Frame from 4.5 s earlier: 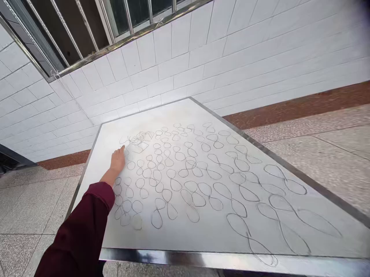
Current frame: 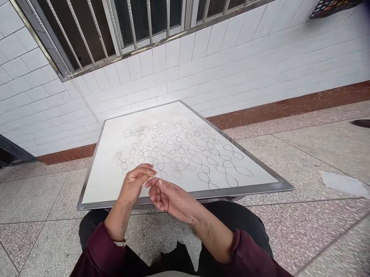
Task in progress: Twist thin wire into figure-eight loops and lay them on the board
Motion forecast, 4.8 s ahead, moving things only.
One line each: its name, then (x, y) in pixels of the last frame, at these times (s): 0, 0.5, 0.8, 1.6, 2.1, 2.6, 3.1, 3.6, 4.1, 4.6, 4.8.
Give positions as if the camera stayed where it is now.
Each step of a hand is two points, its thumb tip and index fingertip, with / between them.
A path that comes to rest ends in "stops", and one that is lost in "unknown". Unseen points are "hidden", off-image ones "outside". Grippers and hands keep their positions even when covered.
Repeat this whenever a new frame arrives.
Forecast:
thin metal wire piece: (151, 178) (145, 187) (148, 193) (155, 207) (160, 205) (160, 211) (155, 219) (151, 216) (150, 216) (154, 216) (157, 217)
left hand: (150, 175)/(153, 176) (131, 177)/(136, 167) (142, 187)/(140, 175) (156, 206)/(152, 180) (156, 206)/(140, 176) (157, 213)/(131, 180) (150, 220)/(114, 187) (146, 218)/(133, 207) (144, 214)/(148, 209) (147, 215)/(156, 205) (150, 219)/(159, 209)
right hand: (155, 180)/(146, 187) (149, 195)/(147, 200) (153, 197)/(150, 197) (159, 191)/(155, 195) (158, 190)/(160, 197) (158, 193)/(160, 202) (151, 202)/(153, 209) (147, 214)/(145, 216) (151, 215)/(146, 215) (154, 212)/(154, 221) (154, 213)/(156, 219)

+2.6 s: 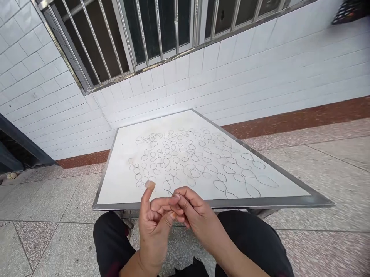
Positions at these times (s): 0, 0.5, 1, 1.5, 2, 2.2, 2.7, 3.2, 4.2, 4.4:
thin metal wire piece: (175, 209) (170, 215) (166, 212) (165, 215) (169, 216) (172, 217) (173, 216) (171, 211) stops
left hand: (172, 210)/(147, 181) (166, 215)/(131, 186) (162, 215)/(150, 200) (159, 213)/(164, 204) (162, 215)/(171, 203) (165, 219)/(173, 207) (165, 217)/(174, 204) (166, 213)/(169, 199) (169, 211)/(162, 192) (170, 213)/(164, 194)
right hand: (172, 191)/(174, 203) (166, 199)/(168, 208) (162, 211)/(160, 215) (166, 215)/(160, 215) (168, 213)/(169, 221) (168, 213)/(171, 220) (169, 212)/(174, 216) (169, 207)/(173, 212) (173, 209)/(174, 211) (172, 209)/(173, 210)

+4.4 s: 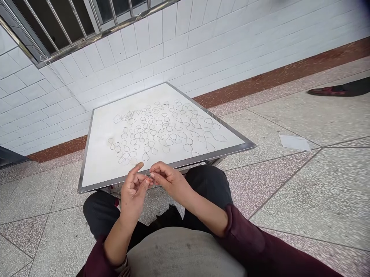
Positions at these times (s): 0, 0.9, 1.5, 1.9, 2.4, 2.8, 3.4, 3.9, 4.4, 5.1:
thin metal wire piece: (150, 177) (150, 176) (148, 180) (149, 181) (150, 186) (151, 184) (149, 180) stops
left hand: (149, 178)/(143, 163) (145, 176)/(141, 164) (144, 179)/(140, 166) (144, 180)/(141, 164) (146, 185)/(140, 167) (147, 184)/(137, 166) (140, 180)/(138, 166) (148, 179)/(140, 167) (146, 178)/(141, 169) (144, 178)/(140, 170)
right hand: (150, 174)/(152, 175) (152, 171)/(152, 171) (152, 175)/(151, 176) (152, 176)/(153, 179) (151, 178)/(153, 178) (152, 175)/(154, 178) (154, 175)/(154, 175) (158, 170)/(149, 176) (160, 168)/(148, 175) (156, 176)/(156, 182)

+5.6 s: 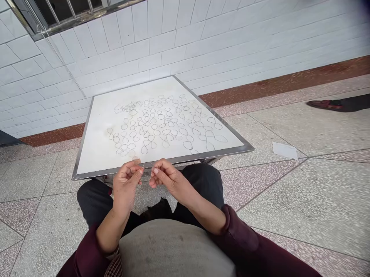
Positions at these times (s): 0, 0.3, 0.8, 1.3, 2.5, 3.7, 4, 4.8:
left hand: (143, 169)/(139, 161) (145, 169)/(140, 161) (143, 167)/(140, 160) (145, 169)/(142, 161) (144, 168)/(141, 159) (153, 169)/(142, 154) (155, 171)/(147, 158) (153, 175)/(147, 160)
right hand: (153, 168)/(154, 173) (154, 168)/(152, 174) (150, 173)/(150, 168) (150, 176)/(146, 177) (151, 172)/(149, 171) (153, 165)/(154, 167) (153, 165)/(154, 168) (153, 167)/(150, 170)

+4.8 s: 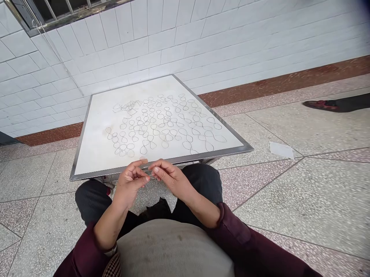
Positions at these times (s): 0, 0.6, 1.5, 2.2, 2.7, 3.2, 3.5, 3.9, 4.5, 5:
thin metal wire piece: (151, 174) (153, 177) (155, 181) (152, 175) (148, 174) (146, 173) (146, 173) (149, 177) stops
left hand: (152, 176)/(146, 161) (155, 184)/(153, 165) (158, 185)/(147, 161) (154, 179)/(144, 159) (150, 176)/(141, 159) (148, 174)/(140, 161) (148, 173)/(141, 163) (152, 178)/(143, 160) (154, 181)/(149, 163) (155, 180)/(146, 162)
right hand: (153, 168)/(150, 172) (154, 167)/(151, 175) (161, 171)/(145, 169) (155, 170)/(153, 173) (150, 179)/(148, 178) (152, 178)/(149, 178) (152, 180)/(148, 184) (151, 178)/(148, 177) (151, 178)/(151, 180) (152, 177)/(151, 179)

